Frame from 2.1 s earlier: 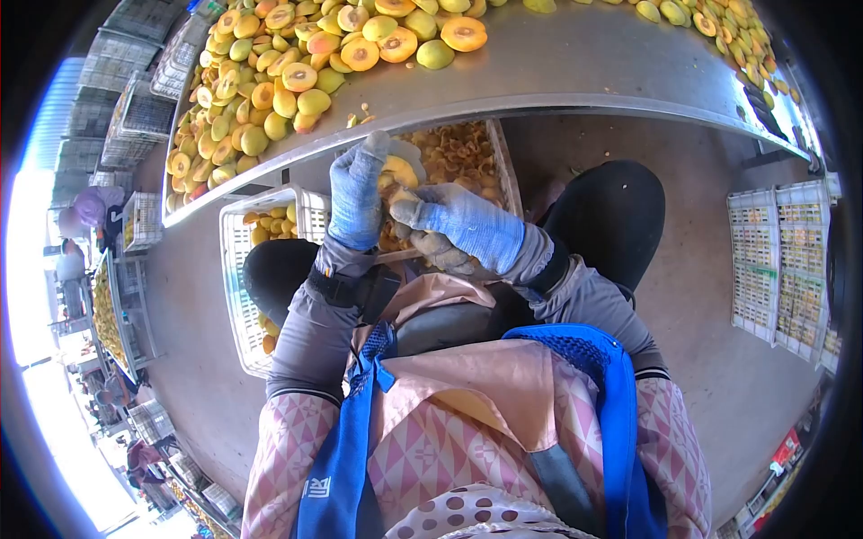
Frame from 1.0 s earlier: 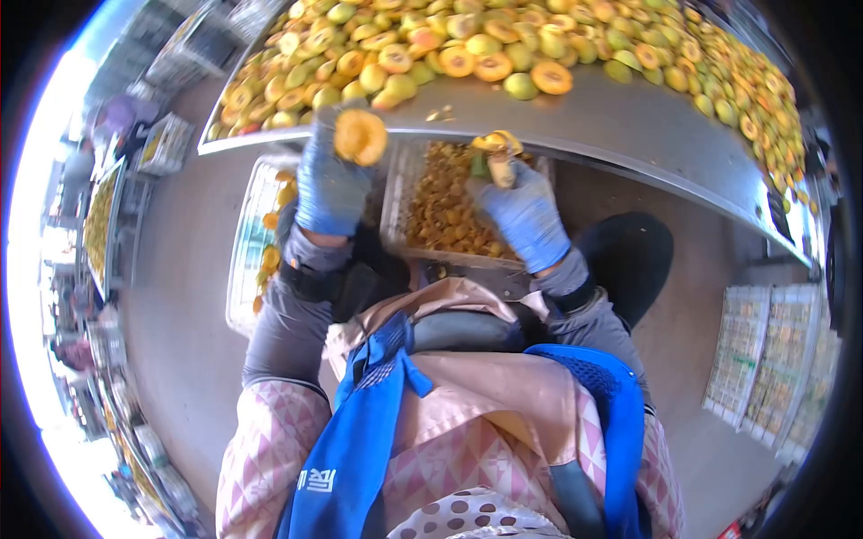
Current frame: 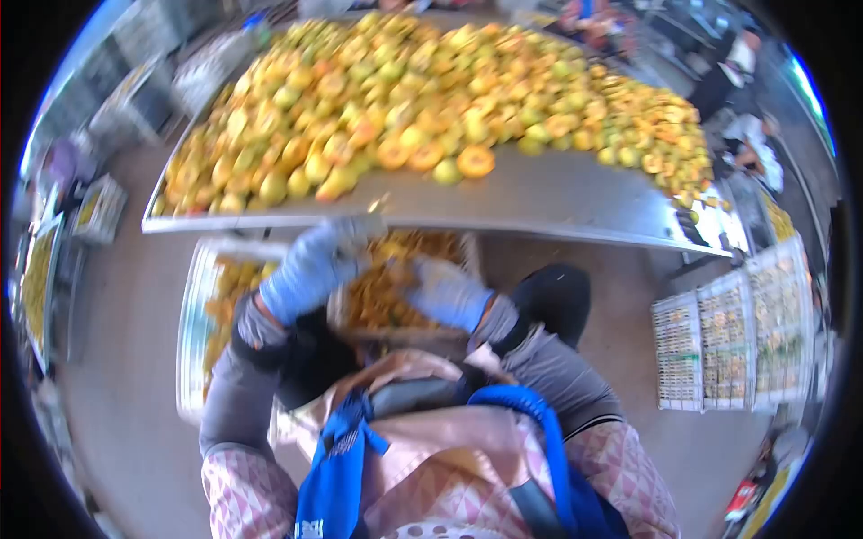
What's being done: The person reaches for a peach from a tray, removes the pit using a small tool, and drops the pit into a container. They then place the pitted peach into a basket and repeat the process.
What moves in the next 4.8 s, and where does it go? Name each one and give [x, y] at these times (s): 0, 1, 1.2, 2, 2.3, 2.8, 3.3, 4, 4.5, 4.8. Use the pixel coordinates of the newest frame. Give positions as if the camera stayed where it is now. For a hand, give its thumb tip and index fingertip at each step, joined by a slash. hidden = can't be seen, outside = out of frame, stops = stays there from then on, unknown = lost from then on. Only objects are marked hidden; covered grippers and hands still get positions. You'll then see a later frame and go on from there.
small pitting knife: [401, 274] [486, 125] [495, 97] [437, 102] [425, 118] [510, 75] [487, 84] [508, 103] [532, 164] [518, 187]
yellow peach half: hidden hidden hidden hidden hidden hidden hidden hidden [526, 174] [492, 185]
bunch of peach halves: hidden [438, 105] [438, 105] [419, 131] [413, 159] [418, 171] [413, 166] [424, 161] [409, 171] [409, 171]
left hand: [364, 264]/[371, 233] [370, 177]/[373, 171] [345, 114]/[340, 102] [400, 108]/[395, 92] [392, 129]/[388, 109] [374, 134]/[380, 116] [374, 131]/[381, 116] [386, 103]/[388, 108] [439, 157]/[441, 168] [478, 204]/[474, 174]
right hand: [399, 291]/[398, 273] [474, 135]/[477, 140] [483, 106]/[485, 103] [437, 106]/[447, 107] [431, 127]/[438, 124] [506, 77]/[515, 77] [483, 87]/[490, 91] [500, 114]/[509, 111] [523, 171]/[534, 170] [498, 186]/[490, 194]

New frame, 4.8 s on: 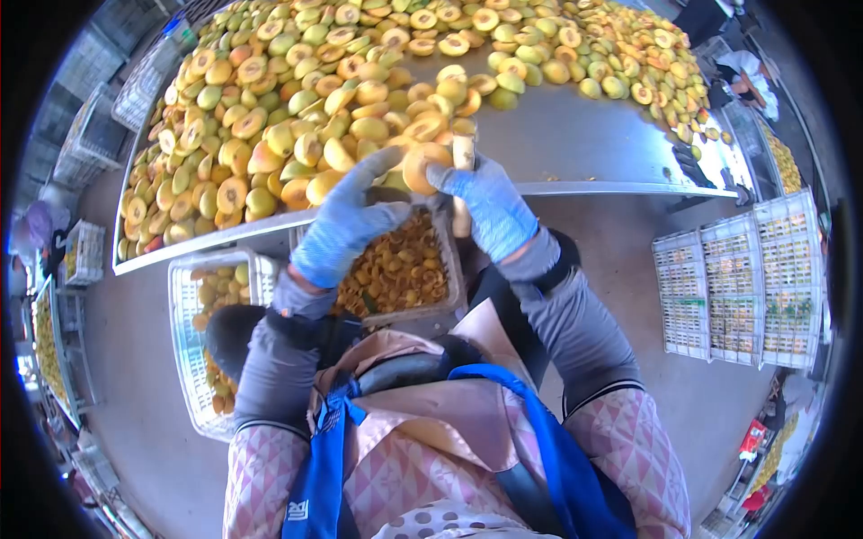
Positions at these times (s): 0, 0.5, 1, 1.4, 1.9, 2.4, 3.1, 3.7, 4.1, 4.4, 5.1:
small pitting knife: [462, 162] [375, 227] [376, 236] [376, 236] [373, 243] [364, 273] [365, 260] [359, 271] [355, 277] [352, 283] [357, 287]
yellow peach half: [425, 167] [319, 235] [346, 261] [350, 254] [358, 269] [318, 260] [340, 254] [351, 259] [348, 263] [349, 268] [351, 272]
left hand: [404, 201]/[399, 157] [287, 237]/[317, 204] [319, 239]/[348, 227] [334, 253]/[343, 227] [343, 251]/[363, 243] [333, 260]/[316, 234] [333, 244]/[335, 225] [326, 253]/[341, 233] [341, 259]/[340, 240] [326, 254]/[344, 242] [337, 254]/[355, 247]
right hand: [433, 168]/[428, 174] [367, 255]/[360, 243] [358, 258]/[366, 228] [357, 258]/[367, 231] [358, 267]/[363, 243] [357, 293]/[361, 283] [356, 276]/[377, 267] [355, 293]/[368, 276] [356, 300]/[367, 276] [349, 307]/[354, 288] [361, 303]/[370, 286]

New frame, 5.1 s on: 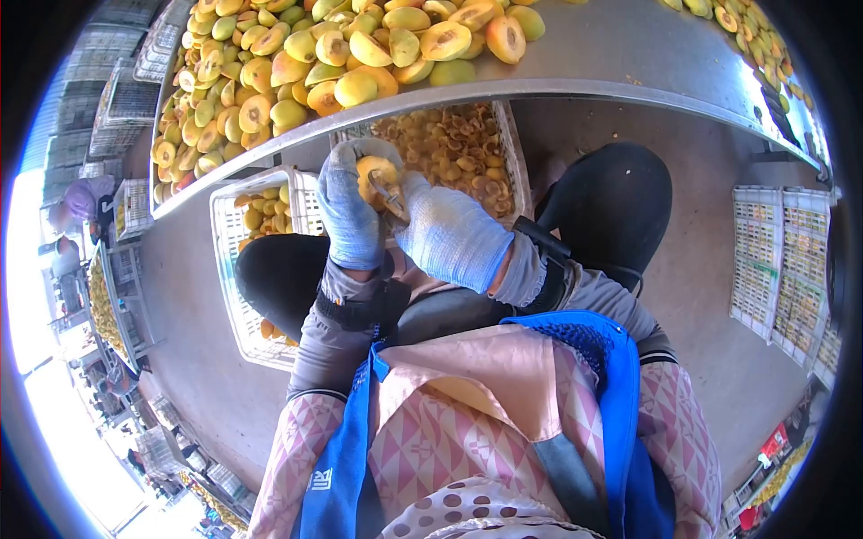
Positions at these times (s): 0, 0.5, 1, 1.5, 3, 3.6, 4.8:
small pitting knife: [390, 199] [390, 205] [391, 208] [391, 211] [390, 211] [404, 200] [369, 211]
left hand: [355, 158]/[384, 150] [358, 160]/[384, 158] [347, 152]/[385, 154] [339, 152]/[380, 156] [341, 149]/[379, 157] [368, 141]/[385, 135] [334, 141]/[358, 147]
right hand: [395, 220]/[408, 198] [400, 228]/[407, 204] [397, 233]/[408, 206] [404, 232]/[409, 208] [385, 252]/[389, 247] [394, 221]/[411, 235] [364, 223]/[375, 231]

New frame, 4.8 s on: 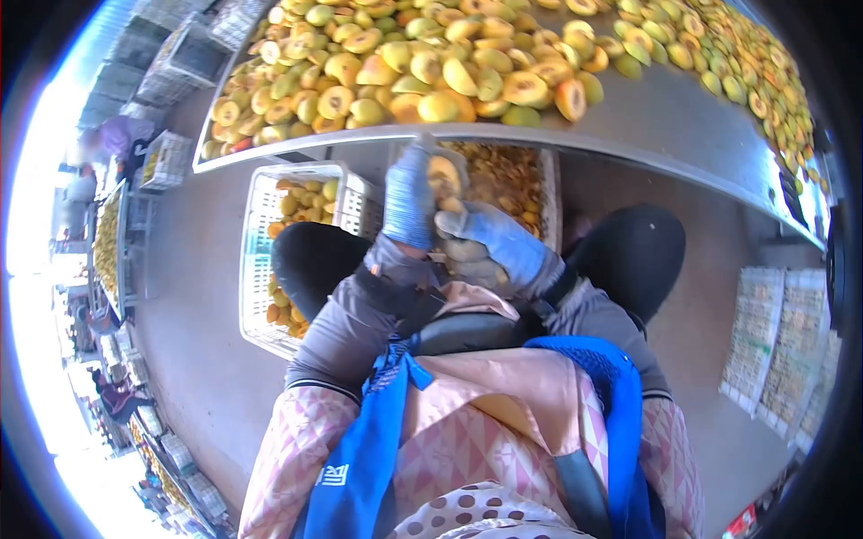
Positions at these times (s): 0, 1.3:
small pitting knife: [450, 206] [473, 203]
yellow peach half: [442, 179] [466, 181]
left hand: [426, 143]/[443, 155] [479, 176]/[481, 171]
right hand: [445, 214]/[449, 225] [473, 213]/[486, 192]

